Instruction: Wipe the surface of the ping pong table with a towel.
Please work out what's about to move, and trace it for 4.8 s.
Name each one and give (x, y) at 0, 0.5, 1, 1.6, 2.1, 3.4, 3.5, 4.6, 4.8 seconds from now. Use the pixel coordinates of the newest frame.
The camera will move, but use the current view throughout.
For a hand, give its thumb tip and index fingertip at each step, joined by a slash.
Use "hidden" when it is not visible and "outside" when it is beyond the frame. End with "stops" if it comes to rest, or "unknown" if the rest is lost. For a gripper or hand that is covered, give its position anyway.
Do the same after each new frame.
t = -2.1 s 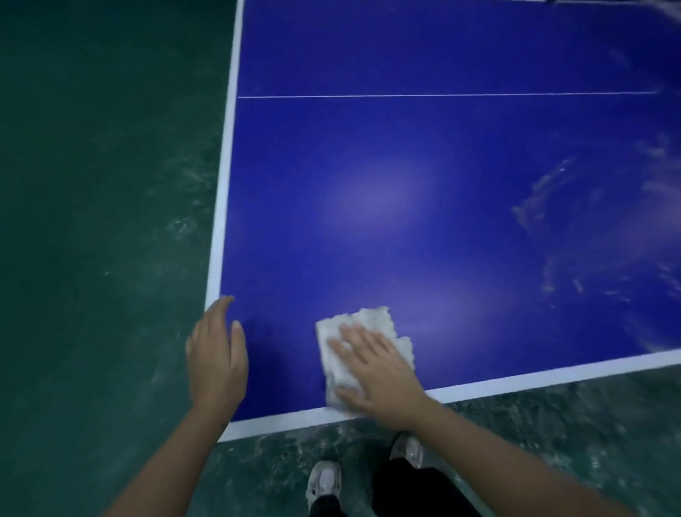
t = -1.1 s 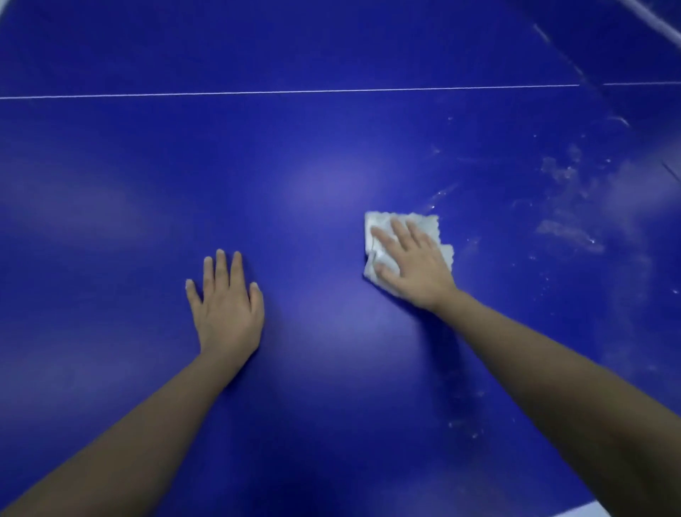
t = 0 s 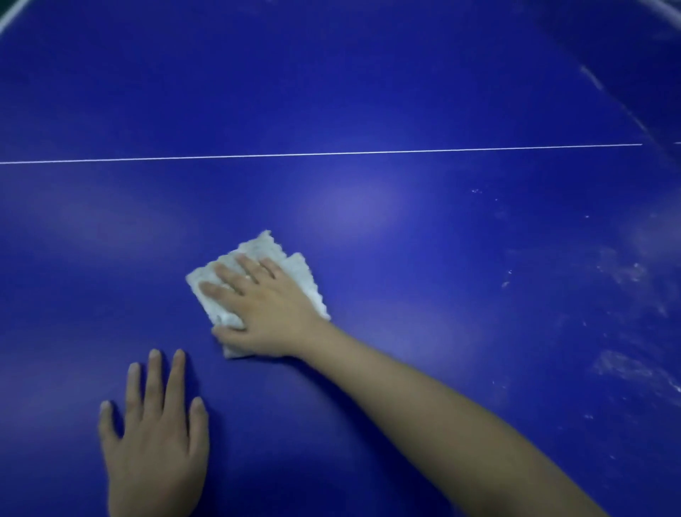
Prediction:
white towel: (257, 295) (492, 222) (450, 458) outside outside outside outside (550, 214) (445, 229)
left hand: (199, 398)/(180, 352) (198, 399)/(180, 355) (193, 400)/(173, 357) (206, 421)/(192, 370) outside/(224, 504) (423, 388)/(397, 346) (424, 367)/(396, 328) (436, 364)/(394, 330) (432, 363)/(392, 329)
right hand: (221, 331)/(209, 286) (451, 224)/(465, 197) (404, 483)/(388, 416) outside outside outside outside (509, 224)/(524, 192) (422, 241)/(404, 215)

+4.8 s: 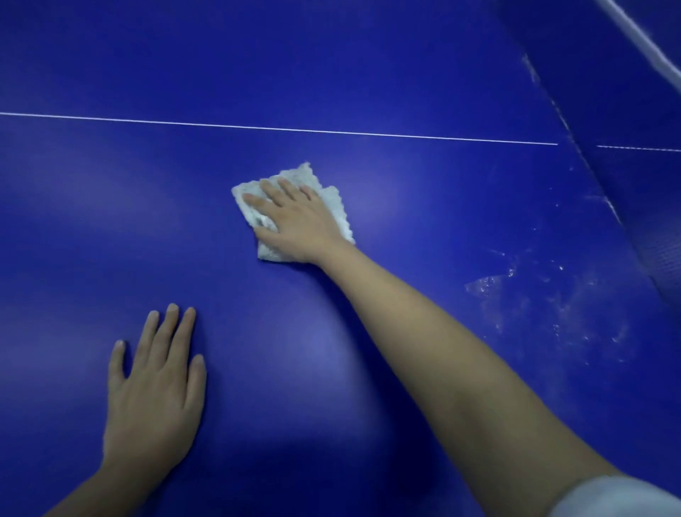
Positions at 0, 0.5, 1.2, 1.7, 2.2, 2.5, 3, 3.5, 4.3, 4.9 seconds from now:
white towel: (294, 214) (500, 246) (485, 438) outside outside outside outside outside (602, 365) (564, 240)
left hand: (199, 354)/(186, 313) (199, 354)/(186, 312) (193, 352)/(183, 311) (209, 436)/(215, 382) outside/(265, 499) outside/(264, 498) outside/(265, 497) (405, 486)/(398, 430) (424, 356)/(402, 316) (435, 358)/(396, 320)
right hand: (257, 224)/(247, 195) (466, 233)/(467, 206) (439, 440)/(428, 376) outside/(538, 503) outside outside outside outside (563, 364)/(547, 319) (528, 238)/(544, 204)

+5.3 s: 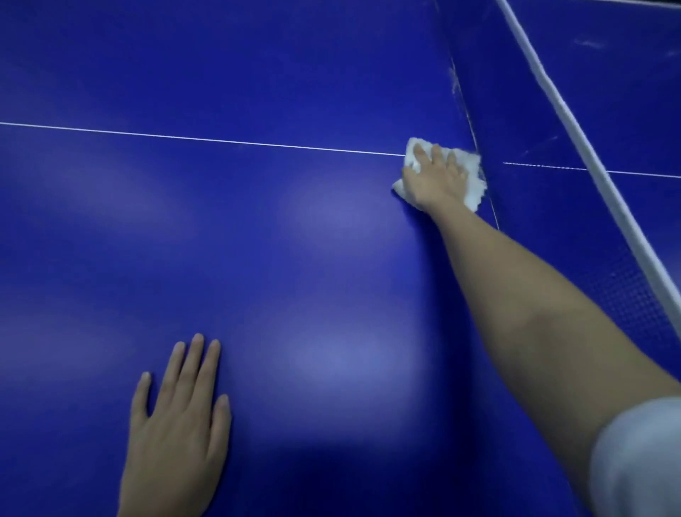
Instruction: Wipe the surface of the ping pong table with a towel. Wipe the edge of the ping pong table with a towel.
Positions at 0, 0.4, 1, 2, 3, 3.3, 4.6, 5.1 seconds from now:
white towel: (441, 176) (443, 202) outside outside outside outside hidden hidden
left hand: (223, 394)/(212, 349) (225, 396)/(216, 346) (220, 394)/(209, 345) outside outside outside unknown
right hand: (405, 173)/(421, 146) (403, 200)/(420, 167) outside/(381, 490) outside outside outside unknown

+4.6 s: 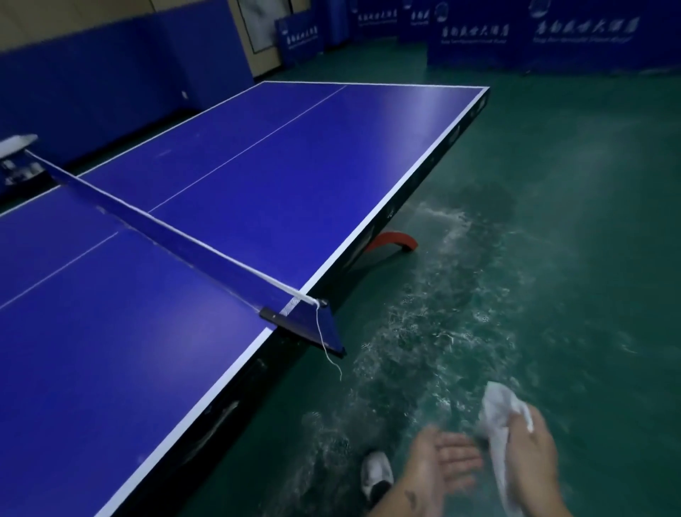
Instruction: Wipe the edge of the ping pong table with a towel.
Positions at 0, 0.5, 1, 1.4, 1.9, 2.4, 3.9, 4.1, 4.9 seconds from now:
white towel: (503, 437) (436, 313) (363, 304) (320, 283) (385, 208) (364, 224) (428, 158) (410, 172) (425, 160)
left hand: (427, 395)/(459, 428) (434, 300)/(453, 311) (355, 243)/(364, 246) (322, 240)/(320, 239) (353, 194)/(354, 189) (368, 187)/(370, 177) (373, 186)/(380, 165) (376, 186)/(377, 184) (417, 143)/(416, 140)

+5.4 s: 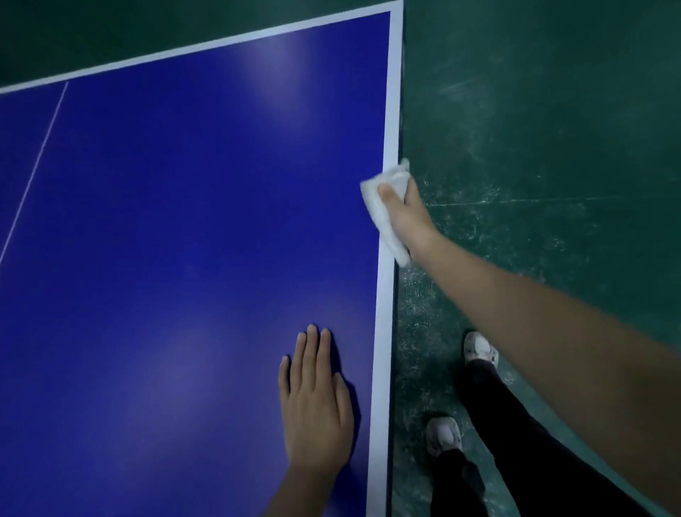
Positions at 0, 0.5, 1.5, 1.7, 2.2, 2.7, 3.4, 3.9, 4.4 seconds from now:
white towel: (387, 208) (381, 314) (386, 222) (386, 176) (391, 43) (393, 51) (373, 38) (382, 25) (303, 49)
left hand: (333, 372)/(323, 331) (320, 223)/(313, 202) (333, 145)/(321, 119) (332, 144)/(321, 119) (333, 139)/(320, 117) (333, 146)/(322, 111) (329, 138)/(318, 121) (280, 73)/(258, 77) (197, 69)/(173, 76)
right hand: (381, 180)/(397, 164) (364, 301)/(398, 256) (368, 206)/(400, 180) (375, 160)/(405, 130) (388, 13)/(394, 17) (385, 28)/(402, 9) (342, 27)/(345, 46) (351, 26)/(341, 46) (278, 39)/(276, 55)

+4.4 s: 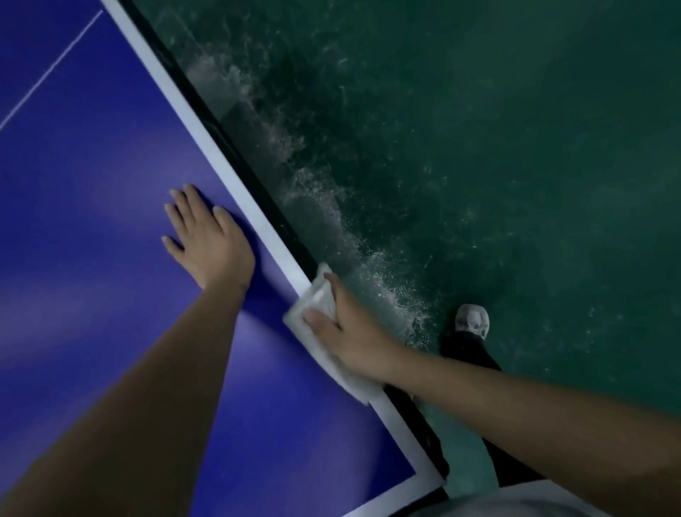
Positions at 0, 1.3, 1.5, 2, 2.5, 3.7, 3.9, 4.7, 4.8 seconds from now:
white towel: (326, 334) (291, 265) (258, 217) (192, 120) (152, 61) outside outside outside outside
left hand: (210, 211)/(181, 187) (202, 225)/(181, 192) (205, 223)/(186, 196) (225, 211)/(198, 202) (213, 195)/(175, 168) outside outside outside outside
right hand: (303, 305)/(318, 270) (266, 245)/(265, 202) (230, 194)/(240, 164) (167, 94)/(178, 94) (122, 33)/(134, 35) outside outside outside outside

